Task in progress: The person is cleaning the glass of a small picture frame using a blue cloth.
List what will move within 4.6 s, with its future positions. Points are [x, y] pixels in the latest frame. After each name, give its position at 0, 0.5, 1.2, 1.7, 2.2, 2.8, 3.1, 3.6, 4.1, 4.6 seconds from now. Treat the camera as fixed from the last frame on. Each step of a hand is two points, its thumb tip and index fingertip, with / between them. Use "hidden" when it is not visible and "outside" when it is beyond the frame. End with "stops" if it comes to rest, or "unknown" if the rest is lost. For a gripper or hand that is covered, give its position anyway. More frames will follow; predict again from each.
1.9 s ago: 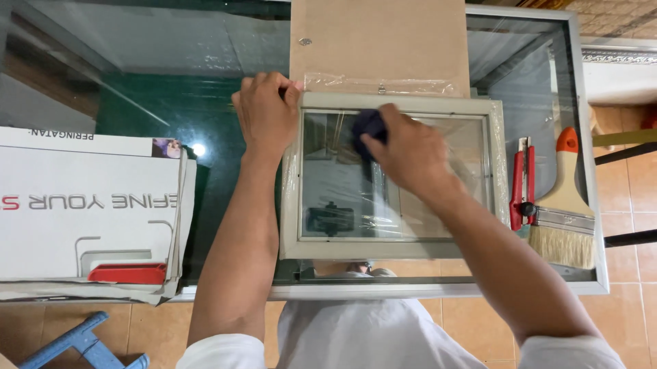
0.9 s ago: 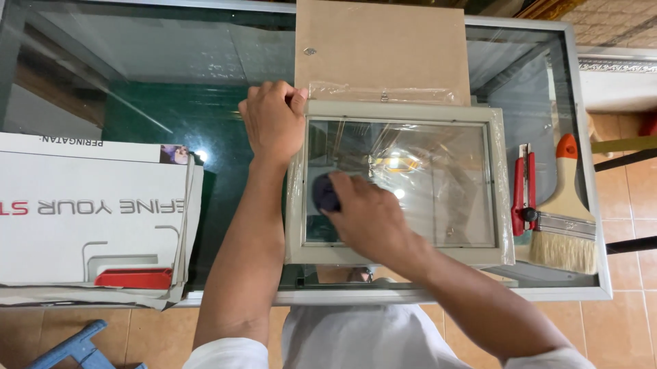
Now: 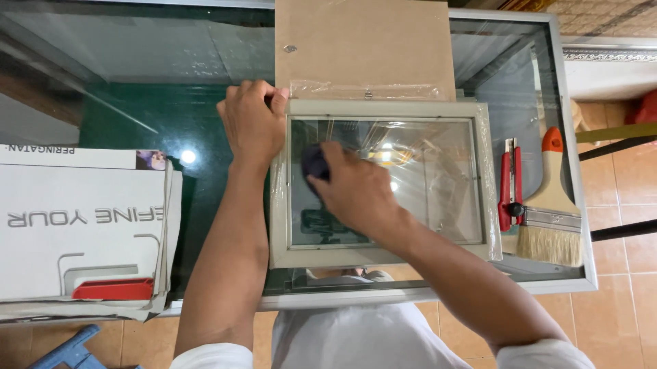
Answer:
dark blue cloth: [316, 166] [345, 141] [458, 153] [366, 186] [467, 170] [448, 143] [455, 217] [356, 211] [319, 173] [420, 158]
right hand: [314, 180]/[330, 153] [341, 156]/[361, 137] [454, 162]/[467, 139] [366, 201]/[376, 169] [458, 173]/[483, 165] [445, 146]/[471, 131] [460, 234]/[454, 196] [356, 227]/[359, 191] [320, 190]/[330, 154] [413, 171]/[443, 149]

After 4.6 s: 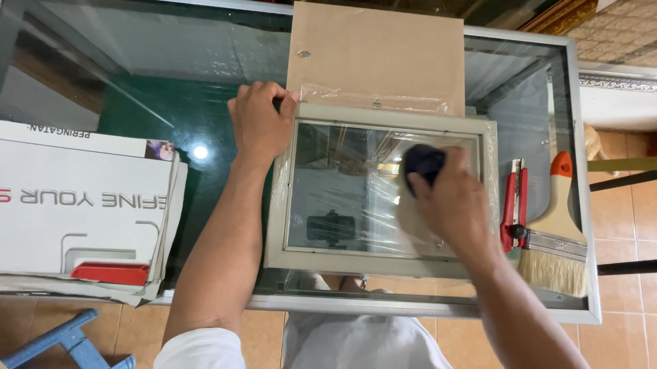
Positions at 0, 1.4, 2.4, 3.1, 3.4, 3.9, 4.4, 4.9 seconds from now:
dark blue cloth: [423, 168] [350, 129] [449, 172] [320, 167] [425, 169] [403, 168] [420, 183] [370, 219]
left hand: [297, 98]/[288, 102] [359, 119]/[341, 94] [437, 161]/[437, 153] [323, 163]/[304, 146] [418, 155]/[414, 151] [393, 168]/[411, 142] [409, 181]/[412, 153] [353, 227]/[387, 218]
right hand: [415, 180]/[447, 161] [447, 141]/[453, 129] [487, 146]/[498, 129] stops

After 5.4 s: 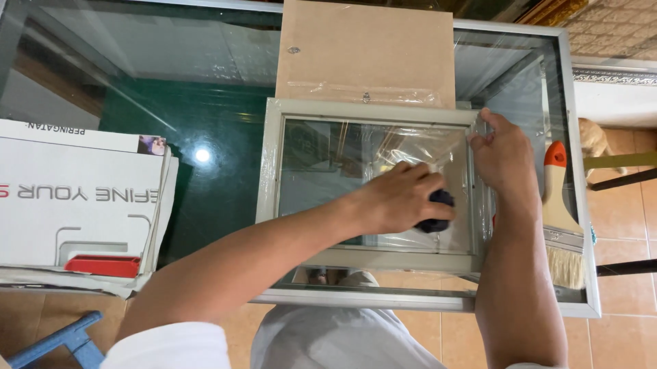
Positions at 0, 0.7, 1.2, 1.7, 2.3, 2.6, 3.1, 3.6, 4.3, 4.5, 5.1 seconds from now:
dark blue cloth: [435, 210] [335, 191] [445, 182] [363, 174] [354, 138] [340, 138] [469, 131] [468, 204] [305, 226] [324, 220] [470, 207]
left hand: [431, 211]/[451, 216] [308, 194]/[351, 198] [438, 188]/[459, 192] [338, 180]/[375, 186] [356, 152]/[347, 120] [336, 150]/[323, 129] [451, 141]/[456, 123] [449, 211]/[453, 205] [288, 227]/[304, 229] [307, 221]/[327, 222] [460, 204]/[473, 208]
right hand: [478, 141]/[485, 119] [476, 142]/[485, 118] [479, 142]/[486, 118] [475, 142]/[483, 118] [477, 139]/[485, 115] [477, 141]/[485, 117] [495, 141]/[486, 113] [476, 140]/[485, 118] stops

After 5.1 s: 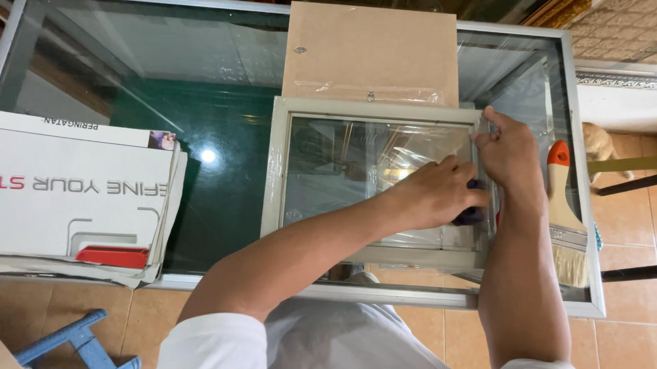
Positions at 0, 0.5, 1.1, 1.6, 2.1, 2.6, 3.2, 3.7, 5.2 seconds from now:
dark blue cloth: [471, 202] [315, 197] [466, 171] [362, 178] [389, 164] [460, 156] [347, 154] [469, 133] [448, 134]
left hand: [461, 199]/[474, 203] [286, 202]/[321, 206] [459, 170]/[471, 173] [339, 184]/[370, 181] [371, 169]/[398, 161] [445, 158]/[464, 154] [319, 165]/[353, 152] [454, 139]/[465, 123] [286, 98]/[282, 100]
right hand: [480, 139]/[489, 116] [478, 139]/[486, 116] [486, 141]/[487, 117] [480, 138]/[491, 114] [479, 139]/[489, 117] [483, 139]/[489, 117] [478, 139]/[487, 116] [496, 139]/[488, 117] [437, 143]/[457, 129]

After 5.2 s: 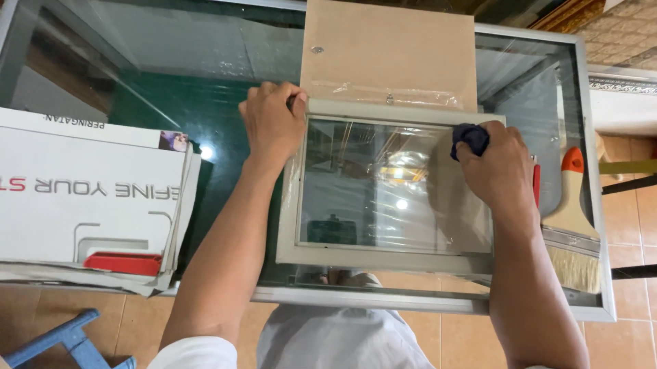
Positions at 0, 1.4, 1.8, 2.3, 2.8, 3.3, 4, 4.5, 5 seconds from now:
dark blue cloth: [469, 141] [487, 219] [316, 209] [470, 183] [363, 171] [345, 158] [365, 148] [327, 150] [465, 149]
right hand: [459, 150]/[478, 137] [485, 237]/[489, 204] [328, 234]/[318, 187] [458, 186]/[482, 171] [355, 188]/[361, 157] [334, 175]/[348, 141] [369, 169]/[378, 138] [319, 170]/[329, 139] [456, 160]/[477, 144]

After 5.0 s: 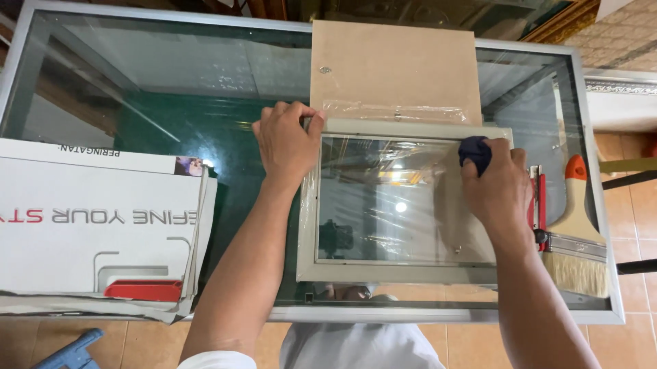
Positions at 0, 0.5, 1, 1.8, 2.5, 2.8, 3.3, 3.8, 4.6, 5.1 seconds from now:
dark blue cloth: [474, 155] [363, 174] [430, 166] [378, 158] [349, 206] [357, 171] [382, 149] [428, 230] [436, 224] [450, 232]
right hand: [466, 166]/[486, 150] [363, 191]/[371, 159] [425, 182]/[442, 158] [377, 178]/[384, 147] [359, 225]/[342, 199] [362, 191]/[352, 161] [387, 165]/[379, 137] [436, 253]/[421, 221] [444, 241]/[426, 213] [458, 253]/[440, 224]

